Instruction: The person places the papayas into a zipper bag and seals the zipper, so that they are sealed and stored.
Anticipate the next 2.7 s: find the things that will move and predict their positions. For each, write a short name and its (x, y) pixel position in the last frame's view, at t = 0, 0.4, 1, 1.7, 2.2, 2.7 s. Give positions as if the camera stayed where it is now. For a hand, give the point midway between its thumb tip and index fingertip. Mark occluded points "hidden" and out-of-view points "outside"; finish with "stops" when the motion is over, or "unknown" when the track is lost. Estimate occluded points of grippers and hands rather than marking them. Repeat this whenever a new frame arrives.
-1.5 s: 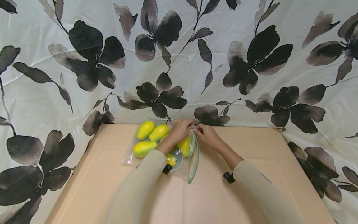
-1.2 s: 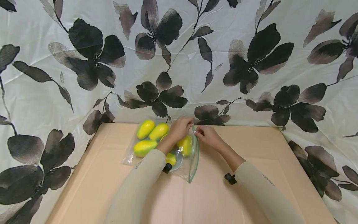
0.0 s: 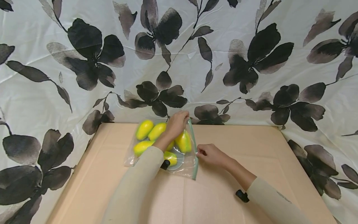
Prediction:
left hand: (187, 119) (184, 115) (181, 115) (182, 122) (173, 127) (143, 132)
right hand: (197, 157) (200, 166) (203, 170) (200, 146) (193, 137) (191, 135)

